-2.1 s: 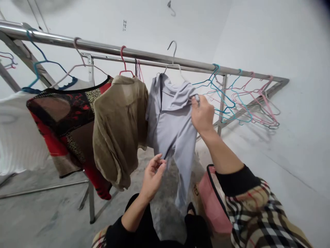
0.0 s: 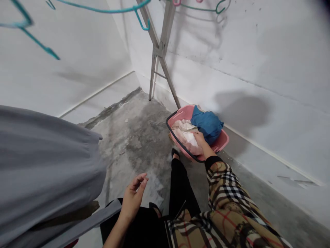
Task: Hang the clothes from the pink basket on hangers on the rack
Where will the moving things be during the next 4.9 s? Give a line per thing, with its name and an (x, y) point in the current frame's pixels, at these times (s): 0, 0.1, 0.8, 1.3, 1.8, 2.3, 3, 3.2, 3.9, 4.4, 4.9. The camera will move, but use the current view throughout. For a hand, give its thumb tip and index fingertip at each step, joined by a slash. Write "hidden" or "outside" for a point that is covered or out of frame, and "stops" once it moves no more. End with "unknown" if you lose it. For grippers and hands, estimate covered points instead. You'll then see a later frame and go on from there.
white short-sleeved top: (190, 137) (191, 139) outside outside outside outside outside outside outside outside outside
left hand: (147, 180)/(146, 176) (145, 183)/(145, 177) (29, 244)/(68, 197) outside/(19, 247) outside/(29, 244) outside outside/(64, 247) (95, 225)/(96, 216) (84, 231)/(79, 226) outside/(81, 230) outside
right hand: (191, 126)/(190, 126) (194, 123)/(194, 126) (158, 234)/(165, 232) (116, 214)/(114, 199) outside/(55, 227) outside outside unknown

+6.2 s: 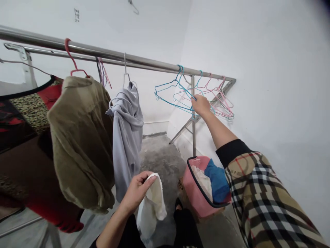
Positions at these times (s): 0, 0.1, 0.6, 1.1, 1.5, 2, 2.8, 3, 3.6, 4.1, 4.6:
white short-sleeved top: (152, 203) (155, 205) (151, 197) (149, 186) (151, 190) (156, 193) (152, 205) (153, 203) (155, 205) (157, 198) (166, 193)
dark teal hanger: (174, 93) (174, 93) (180, 118) (184, 158) (187, 190) (177, 187) (176, 178) (174, 175) (172, 177) (163, 179) (163, 174)
left hand: (156, 176)/(156, 182) (156, 176)/(156, 182) (151, 169)/(153, 173) (151, 164)/(152, 167) (152, 163)/(151, 164) (166, 175)/(168, 173) (158, 176)/(163, 172) (155, 176)/(161, 171) (150, 177)/(155, 171) (142, 179)/(146, 174) (144, 177)/(147, 173)
right hand: (188, 96)/(190, 94) (186, 94)/(187, 94) (199, 153)/(194, 151) unknown

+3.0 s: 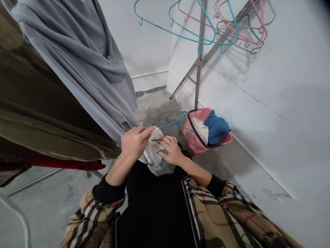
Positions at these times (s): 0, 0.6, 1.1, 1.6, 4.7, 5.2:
white short-sleeved top: (155, 152) (156, 152) (158, 147) (165, 143) (132, 55) (132, 55)
cream lace blouse: (200, 129) (200, 129) (200, 129) (200, 129) (208, 118) (208, 136)
dark teal hanger: (171, 130) (169, 132) (161, 133) (161, 130) (141, 12) (141, 12)
left hand: (149, 133)/(155, 128) (144, 134)/(148, 128) (136, 137)/(140, 132) (138, 135)/(141, 131) (180, 134)/(179, 134) (184, 143)/(175, 130)
right hand: (157, 153)/(155, 143) (166, 159)/(165, 156) (187, 140)/(185, 139) (194, 139)/(192, 134) (213, 115)/(212, 117) unknown

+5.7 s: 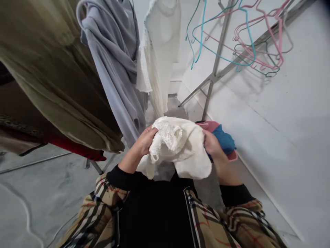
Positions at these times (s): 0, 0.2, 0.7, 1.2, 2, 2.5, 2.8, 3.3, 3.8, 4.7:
cream lace blouse: (176, 147) (166, 146) (166, 150) (176, 142) (169, 153) (176, 146) (169, 143) (157, 161) (156, 156) (161, 156)
light blue hanger: (196, 34) (196, 34) (196, 34) (196, 34) (196, 34) (196, 34) (196, 34) (202, 7) (195, 77) (188, 157)
left hand: (162, 127)/(164, 126) (166, 126)/(167, 128) (164, 139)/(170, 121) (163, 135)/(169, 133) (156, 141)/(159, 139) (150, 126)/(152, 127) (159, 130)/(158, 130) (156, 134)/(154, 136) (154, 128)/(151, 130) (167, 140)/(169, 138)
right hand: (202, 128)/(199, 129) (182, 145)/(178, 137) (192, 128)/(186, 127) (202, 123)/(194, 123) (182, 137)/(179, 138) (201, 130)/(199, 134) (201, 111)/(201, 108) (198, 20)/(195, 23) unknown

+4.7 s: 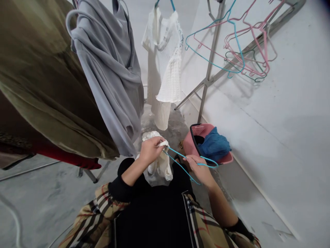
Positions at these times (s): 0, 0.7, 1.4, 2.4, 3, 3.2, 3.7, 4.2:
cream lace blouse: (158, 162) (167, 160) (157, 155) (162, 151) (170, 153) (172, 155) (182, 165) (214, 154)
light blue hanger: (185, 162) (182, 149) (177, 140) (164, 134) (168, 139) (169, 140) (177, 144) (222, 118)
left hand: (164, 145)/(165, 144) (167, 146)/(169, 143) (155, 138)/(156, 135) (140, 135)/(141, 131) (147, 138)/(149, 136) (148, 136)/(149, 134) (156, 138)/(160, 136) (147, 132)/(148, 126)
right hand: (187, 157)/(183, 160) (188, 144)/(188, 141) (184, 151)/(183, 150) (199, 145)/(195, 144) (200, 153)/(198, 144) (202, 151)/(199, 151) (216, 155)/(212, 161) (273, 134)/(270, 134)

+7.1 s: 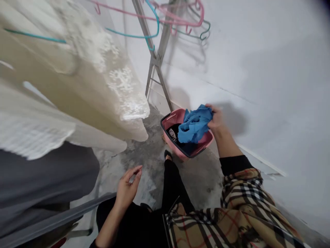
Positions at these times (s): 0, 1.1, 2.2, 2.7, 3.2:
blue garment: (195, 124) hidden outside outside outside
light blue hanger: (137, 22) hidden (139, 4) (128, 5) outside

